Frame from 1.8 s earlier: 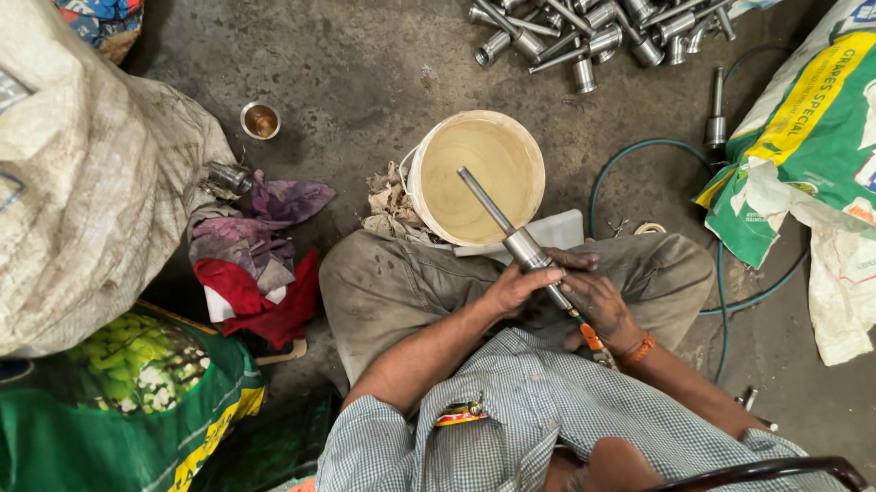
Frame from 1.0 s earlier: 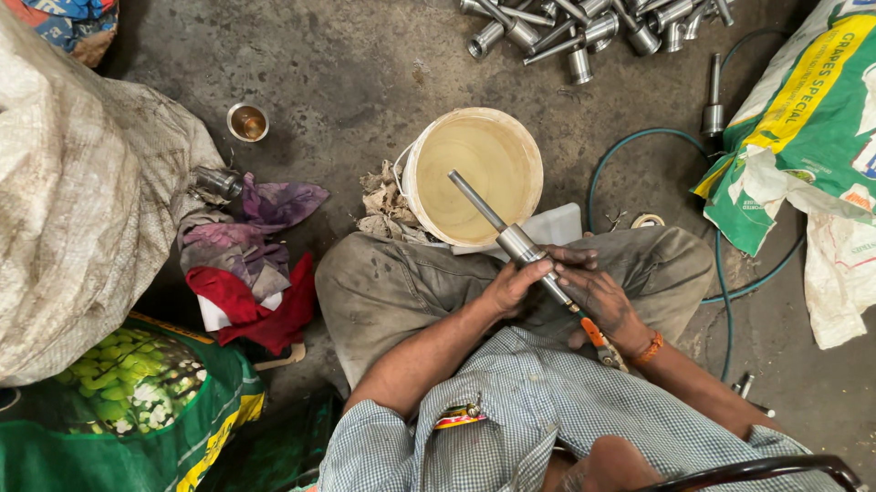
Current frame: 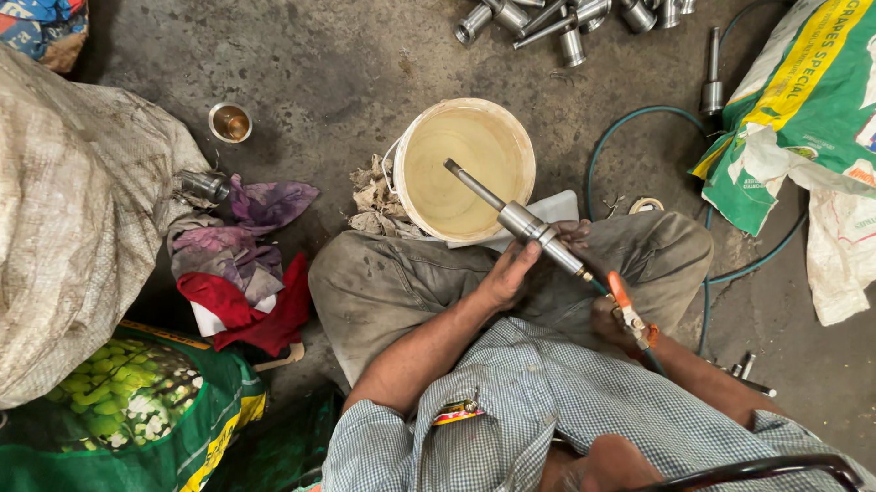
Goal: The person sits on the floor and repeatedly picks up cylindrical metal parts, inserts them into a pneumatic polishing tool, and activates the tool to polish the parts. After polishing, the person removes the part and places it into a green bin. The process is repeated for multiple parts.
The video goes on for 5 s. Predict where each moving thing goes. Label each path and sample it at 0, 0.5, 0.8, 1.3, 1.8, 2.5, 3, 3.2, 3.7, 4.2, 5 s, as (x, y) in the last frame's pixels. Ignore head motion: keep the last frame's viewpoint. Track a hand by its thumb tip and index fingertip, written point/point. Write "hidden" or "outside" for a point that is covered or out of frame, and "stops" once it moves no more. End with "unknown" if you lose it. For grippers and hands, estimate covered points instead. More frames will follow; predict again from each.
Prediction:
pneumatic tool with orange valve and teal hose: (565, 257) (575, 240) (578, 234) (569, 216) (548, 207) (538, 200) (559, 243) (550, 270) (573, 312) (585, 340) (569, 258)
steel cylindrical part with long stem: (494, 202) (496, 193) (497, 191) (489, 184) (476, 181) (470, 177) (488, 195) (498, 206) (538, 223) (606, 291) (573, 187)
left hand: (536, 244)/(574, 227) (539, 246)/(567, 215) (542, 250)/(565, 213) (533, 240)/(552, 204) (538, 241)/(559, 212) (534, 234)/(555, 209) (498, 225)/(553, 211) (505, 216)/(542, 226) (546, 254)/(566, 268) (644, 336)/(638, 311) (581, 239)/(549, 193)
right hand: (595, 298)/(577, 252) (636, 269)/(578, 233) (646, 250)/(569, 238) (643, 224)/(560, 227) (613, 213)/(554, 222) (597, 205)/(547, 205) (615, 269)/(565, 244) (581, 328)/(593, 277) (586, 337)/(595, 308) (549, 345)/(531, 311) (547, 274)/(552, 247)

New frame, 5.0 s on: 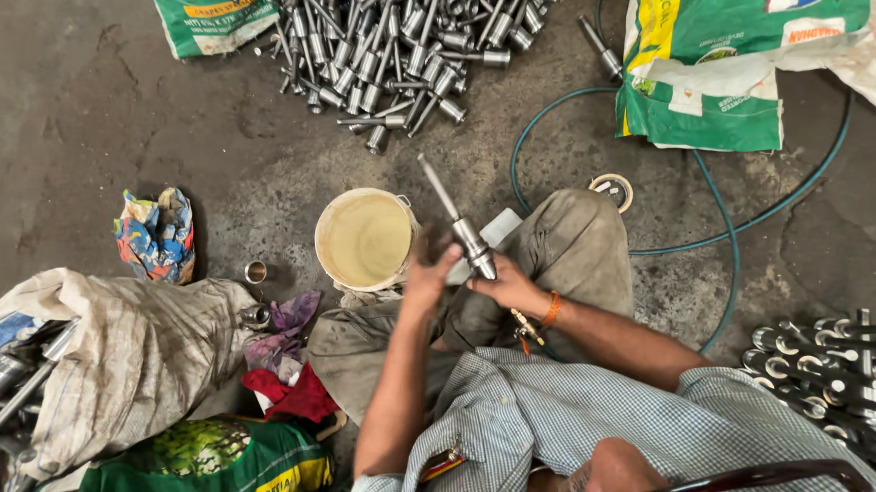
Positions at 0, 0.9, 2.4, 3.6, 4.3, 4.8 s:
pneumatic tool with orange valve and teal hose: (485, 265) (471, 276) (507, 230) (472, 277) (482, 343) (486, 348)
steel cylindrical part with long stem: (452, 209) (434, 177) hidden hidden hidden hidden
steel cylindrical part with long stem: hidden hidden hidden outside (410, 349) (412, 356)
left hand: (450, 247)/(429, 224) (434, 158)/(428, 153) outside outside (371, 343)/(369, 349) (363, 355)/(361, 350)
right hand: (467, 286)/(466, 262) (468, 302)/(465, 279) (506, 252)/(520, 257) (474, 300)/(477, 300) (478, 362)/(475, 342) (482, 373)/(478, 357)

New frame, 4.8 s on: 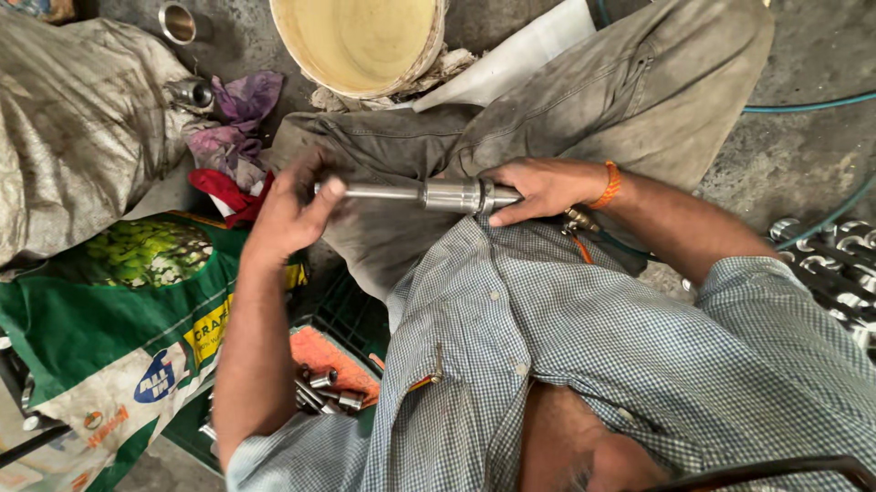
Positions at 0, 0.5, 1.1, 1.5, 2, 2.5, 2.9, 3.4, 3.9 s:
pneumatic tool with orange valve and teal hose: (502, 197) (499, 194) (498, 194) (525, 152) (653, 73) (601, 121) (518, 147) (481, 105) (466, 101)
steel cylindrical part with long stem: (409, 193) (408, 186) (412, 185) (444, 83) outside outside (461, 48) (420, 23) (402, 28)
left hand: (346, 183)/(343, 173) (347, 187)/(343, 165) (344, 176)/(342, 188) (407, 141)/(375, 91) (602, 206)/(593, 179) (553, 122)/(579, 95) (475, 112)/(496, 130) (452, 71)/(476, 67) (438, 65)/(484, 59)
right hand: (494, 228)/(488, 203) (490, 226)/(480, 200) (489, 224)/(484, 199) (516, 185)/(507, 165) (618, 66)/(621, 81) (592, 148)/(588, 168) (561, 150)/(562, 130) (519, 148)/(503, 100) (502, 161)/(475, 96)

